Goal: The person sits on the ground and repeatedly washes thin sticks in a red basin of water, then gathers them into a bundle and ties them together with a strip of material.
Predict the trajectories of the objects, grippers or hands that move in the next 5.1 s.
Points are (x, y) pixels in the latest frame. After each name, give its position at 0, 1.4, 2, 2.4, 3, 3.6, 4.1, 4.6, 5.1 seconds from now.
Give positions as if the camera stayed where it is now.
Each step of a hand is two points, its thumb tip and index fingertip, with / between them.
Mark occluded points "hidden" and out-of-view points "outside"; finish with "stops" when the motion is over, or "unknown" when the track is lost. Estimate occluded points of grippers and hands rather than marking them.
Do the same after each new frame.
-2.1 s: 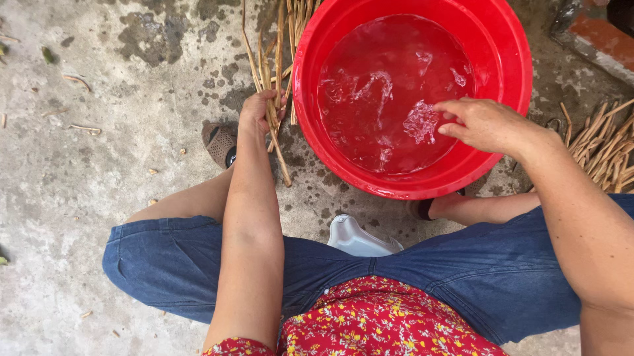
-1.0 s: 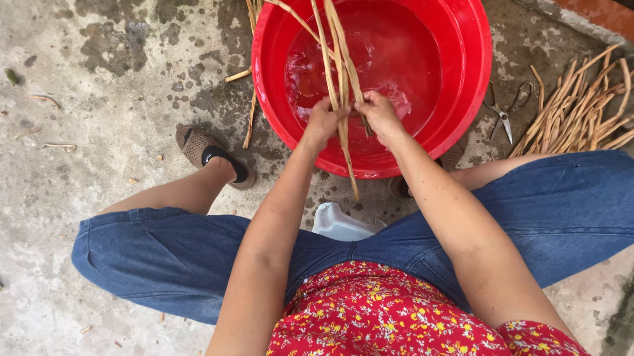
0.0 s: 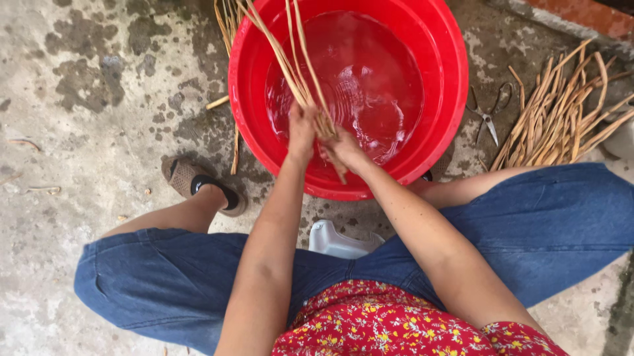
bunch of thin tan sticks: (302, 84) (362, 105) (206, 57) (315, 107) (338, 106) (319, 143) (319, 105) (336, 113) (338, 159)
left hand: (315, 108)/(302, 99) (348, 155)/(337, 161) (213, 115)/(212, 115) (304, 145)/(301, 148) (316, 152)/(315, 167) (261, 167)/(266, 171) (298, 137)/(303, 150) (321, 155)/(318, 162) (293, 177)/(296, 177)
right hand: (322, 137)/(321, 134) (346, 113)/(342, 118) (395, 115)/(384, 123) (305, 111)/(295, 113) (334, 97)/(325, 97) (425, 122)/(407, 126) (311, 107)/(298, 113) (338, 102)/(330, 100) (422, 127)/(411, 125)

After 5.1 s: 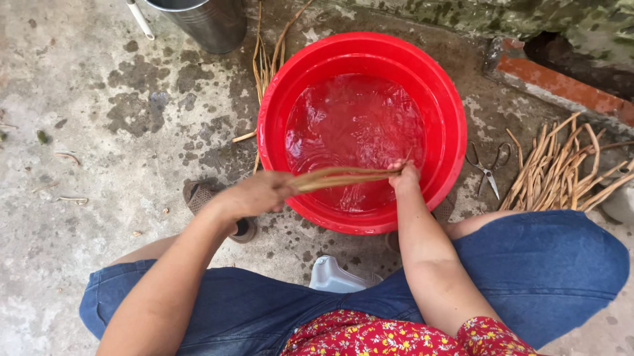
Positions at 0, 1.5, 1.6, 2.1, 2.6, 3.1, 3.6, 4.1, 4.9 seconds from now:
bunch of thin tan sticks: (337, 178) (305, 88) (300, 89) (317, 114) (351, 137) (323, 157) (308, 131) (330, 184) (313, 120)
left hand: (296, 190)/(298, 191) (296, 124)/(304, 127) (296, 118)/(305, 118) (310, 151)/(315, 145) (328, 193)/(325, 200) (262, 184)/(268, 182) (298, 172)/(294, 175) (288, 203)/(282, 203) (312, 162)/(306, 174)
right hand: (417, 153)/(406, 151) (340, 125)/(318, 131) (329, 133)/(302, 138) (333, 132)/(305, 137) (347, 132)/(339, 135) (419, 134)/(404, 139) (295, 135)/(290, 139) (390, 148)/(384, 150) (307, 129)/(302, 132)

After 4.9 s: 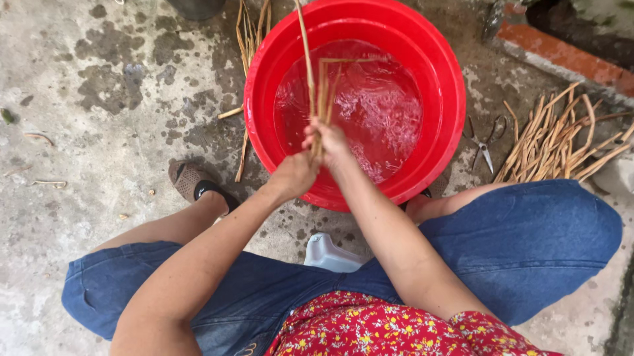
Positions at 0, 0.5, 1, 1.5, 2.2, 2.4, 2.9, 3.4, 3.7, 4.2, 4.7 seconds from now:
bunch of thin tan sticks: (320, 109) (339, 149) (323, 118) (302, 90) (316, 95) (314, 96) (337, 107) (359, 110) (345, 149) (344, 159) (272, 107)
left hand: (319, 154)/(312, 167) (297, 180)/(295, 183) (306, 167)/(303, 180) (278, 124)/(280, 134) (306, 151)/(306, 152) (312, 148)/(317, 152) (342, 165)/(333, 167) (340, 164)/(336, 162) (322, 173)/(313, 167) (306, 167)/(300, 164) (195, 114)/(192, 117)
right hand: (314, 118)/(307, 121) (402, 99)/(386, 102) (316, 109)/(310, 114) (390, 130)/(370, 130) (380, 153)/(378, 153) (329, 151)/(320, 152) (336, 143)/(335, 145) (351, 121)/(344, 125) (361, 121)/(354, 124) (380, 141)/(375, 143) (408, 148)/(398, 152)

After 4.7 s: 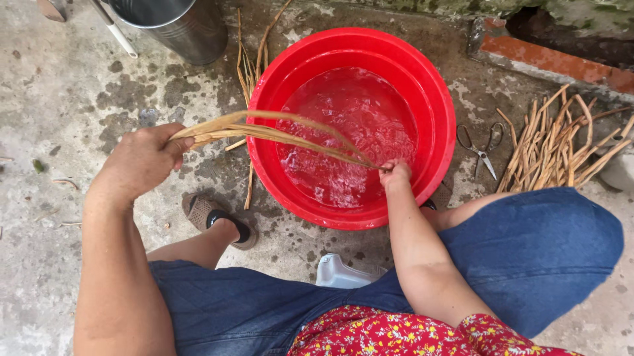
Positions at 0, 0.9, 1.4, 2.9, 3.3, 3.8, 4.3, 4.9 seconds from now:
bunch of thin tan sticks: (267, 129) (343, 143) (289, 106) (323, 116) (330, 153) (299, 113) (312, 110) (321, 118)
left hand: (195, 141)/(194, 144) (328, 179)/(313, 191) (267, 134)/(262, 153) (318, 161)/(311, 167) (278, 173)/(276, 168) (294, 150)/(294, 161) (299, 149)/(302, 151) (318, 165)/(308, 171)
right hand: (405, 150)/(397, 155) (352, 127)/(347, 129) (398, 126)/(378, 137) (325, 114)/(316, 115) (405, 116)/(391, 119) (296, 121)/(290, 124) (381, 134)/(377, 139) (340, 155)/(346, 155)

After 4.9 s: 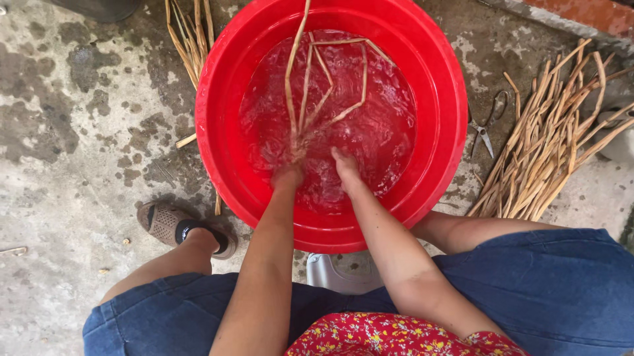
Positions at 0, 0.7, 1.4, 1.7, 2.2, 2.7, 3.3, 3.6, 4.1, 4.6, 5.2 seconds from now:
bunch of thin tan sticks: (305, 104) (292, 105) (569, 100) (560, 163) (552, 212) hidden hidden hidden hidden hidden hidden
bunch of thin tan sticks: hidden hidden hidden hidden hidden hidden (226, 90) (226, 90) (202, 93) (169, 89) (337, 102)
left hand: (302, 160)/(292, 165) (292, 145)/(287, 135) (339, 177)/(338, 153) (303, 154)/(303, 138) (285, 167)/(287, 153) (162, 108)/(164, 99) (244, 141)/(224, 123) (236, 142)/(219, 124) (203, 137)/(202, 139) (177, 91)/(192, 81) (315, 166)/(313, 166)
right hand: (327, 150)/(334, 148) (355, 115)/(337, 127) (528, 56)/(512, 50) outside (528, 235)/(547, 237) (549, 186)/(564, 157) (398, 210)/(390, 171) (398, 207)/(391, 172) (407, 201)/(401, 168) (425, 207)/(420, 171) (438, 201)/(433, 169)

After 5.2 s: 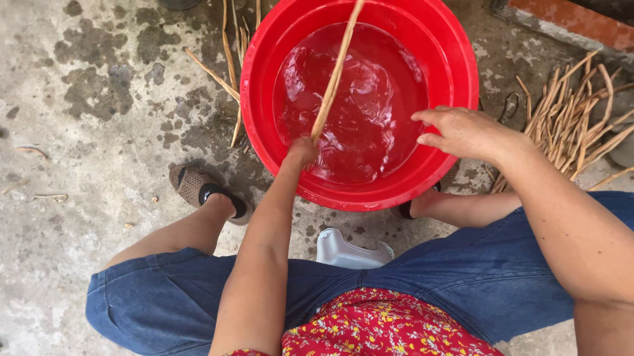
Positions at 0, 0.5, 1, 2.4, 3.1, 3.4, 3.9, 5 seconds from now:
bunch of thin tan sticks: (334, 79) (323, 82) (324, 87) (324, 145) (316, 71) (302, 112) (235, 17) (305, 21)
left hand: (317, 139)/(316, 140) (309, 135)/(304, 134) (315, 142)/(310, 129) (261, 149)/(269, 140) (310, 136)/(299, 143) (259, 106)/(260, 116) (234, 44)/(251, 49) (288, 90)/(293, 96)
right hand: (420, 140)/(415, 117) (402, 137)/(397, 119) (373, 134)/(375, 129) (398, 117)/(391, 119) (312, 82)/(308, 85) (391, 89)/(381, 90) (278, 59)/(267, 73) (309, 61)/(297, 65)

